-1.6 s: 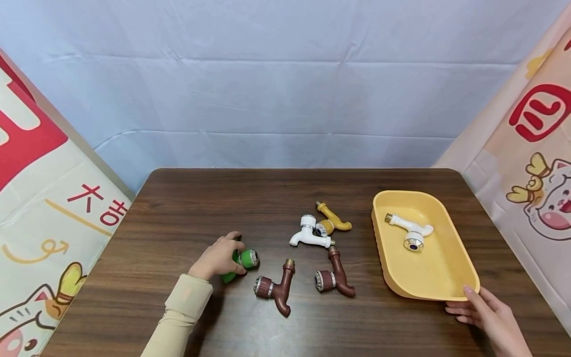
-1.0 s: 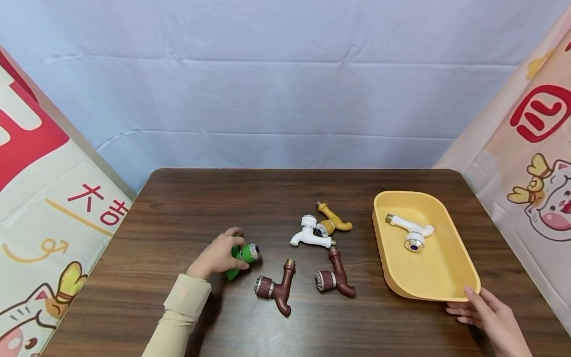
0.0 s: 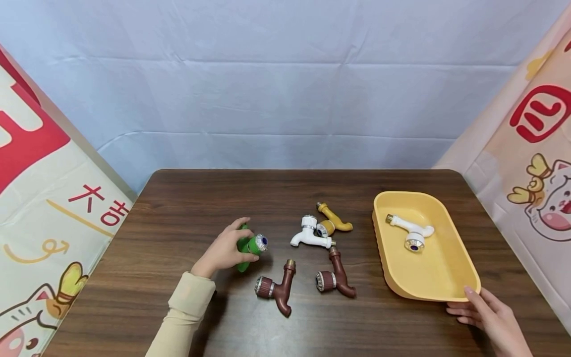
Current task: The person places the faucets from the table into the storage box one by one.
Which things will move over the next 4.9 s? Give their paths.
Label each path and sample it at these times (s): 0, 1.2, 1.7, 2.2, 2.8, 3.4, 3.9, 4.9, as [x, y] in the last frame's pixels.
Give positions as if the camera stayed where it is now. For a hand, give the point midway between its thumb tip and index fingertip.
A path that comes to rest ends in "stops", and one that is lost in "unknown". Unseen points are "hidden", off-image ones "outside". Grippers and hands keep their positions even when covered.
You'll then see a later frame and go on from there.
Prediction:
green faucet: [247, 246] [257, 236] [260, 231] [268, 225] [277, 219] [287, 215] [299, 213] [307, 210]
left hand: [264, 249] [273, 239] [276, 234] [283, 229] [292, 222] [303, 219] [314, 217] [322, 214]

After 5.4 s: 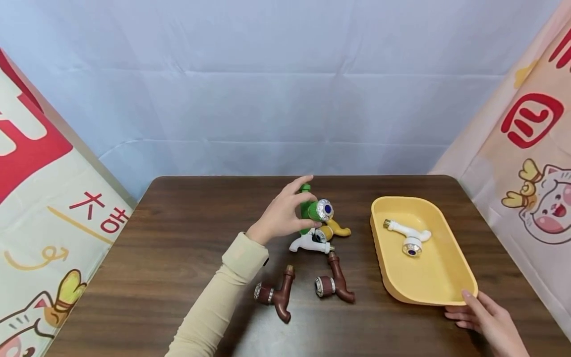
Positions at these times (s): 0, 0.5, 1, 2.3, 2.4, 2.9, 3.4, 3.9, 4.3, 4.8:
green faucet: [310, 211] [314, 211] [325, 210] [351, 203] [353, 204] [361, 206] [373, 208] [381, 211] [386, 212] [395, 213]
left hand: [325, 216] [329, 216] [339, 214] [366, 209] [367, 209] [376, 211] [387, 214] [394, 216] [400, 217] [408, 218]

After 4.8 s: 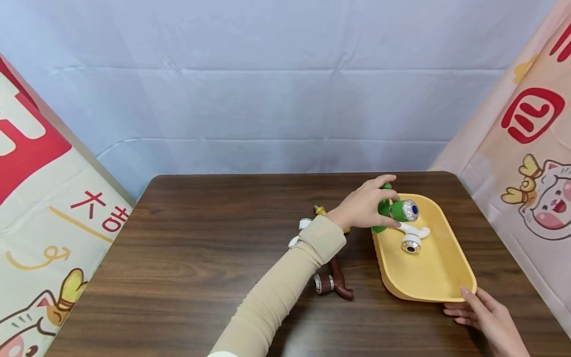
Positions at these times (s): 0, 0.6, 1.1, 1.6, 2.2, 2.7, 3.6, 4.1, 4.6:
green faucet: [393, 210] [397, 217] [399, 222] [398, 223] [400, 232] [393, 242] stops
left hand: [406, 215] [410, 222] [414, 227] [412, 228] [410, 238] [407, 232] [412, 230] [409, 231] [406, 232]

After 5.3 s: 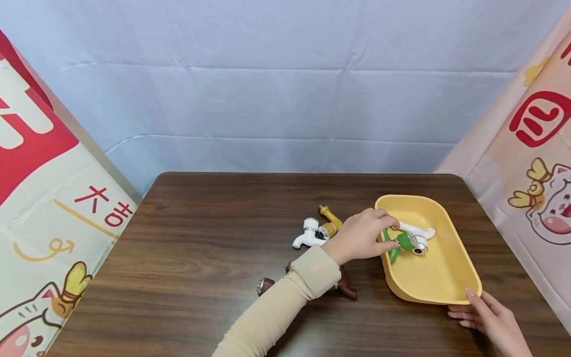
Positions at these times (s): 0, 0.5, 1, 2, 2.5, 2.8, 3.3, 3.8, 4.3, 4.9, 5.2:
left hand: [405, 238] [396, 235] [382, 237] [351, 237] [340, 237] [333, 237] [317, 241] [305, 249] [297, 263] [293, 271] [293, 276]

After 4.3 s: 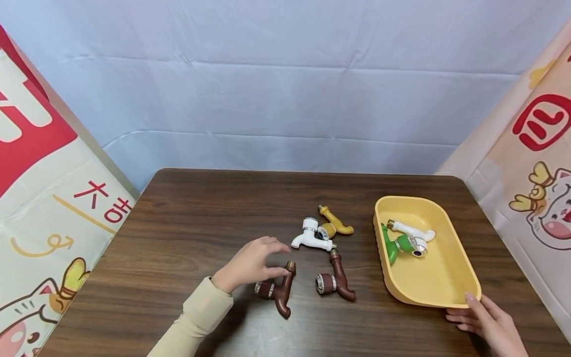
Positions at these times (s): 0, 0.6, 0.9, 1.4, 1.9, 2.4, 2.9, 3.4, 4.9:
brown faucet: [279, 292] [279, 292] [279, 292] [279, 292] [280, 289] [280, 291] [280, 291] [281, 291] [285, 279]
left hand: [296, 263] [292, 271] [291, 276] [287, 286] [287, 291] [280, 297] [277, 297] [279, 297] [285, 282]

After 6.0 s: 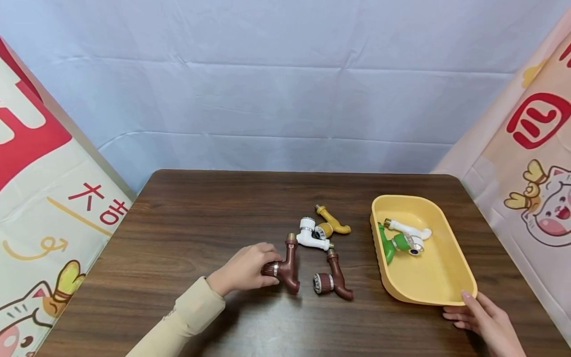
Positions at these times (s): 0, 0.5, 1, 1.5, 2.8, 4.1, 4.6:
brown faucet: [284, 271] [287, 263] [297, 256] [301, 252] [317, 234] [338, 225] [350, 224]
left hand: [286, 272] [291, 265] [300, 259] [303, 255] [319, 236] [339, 227] [350, 226]

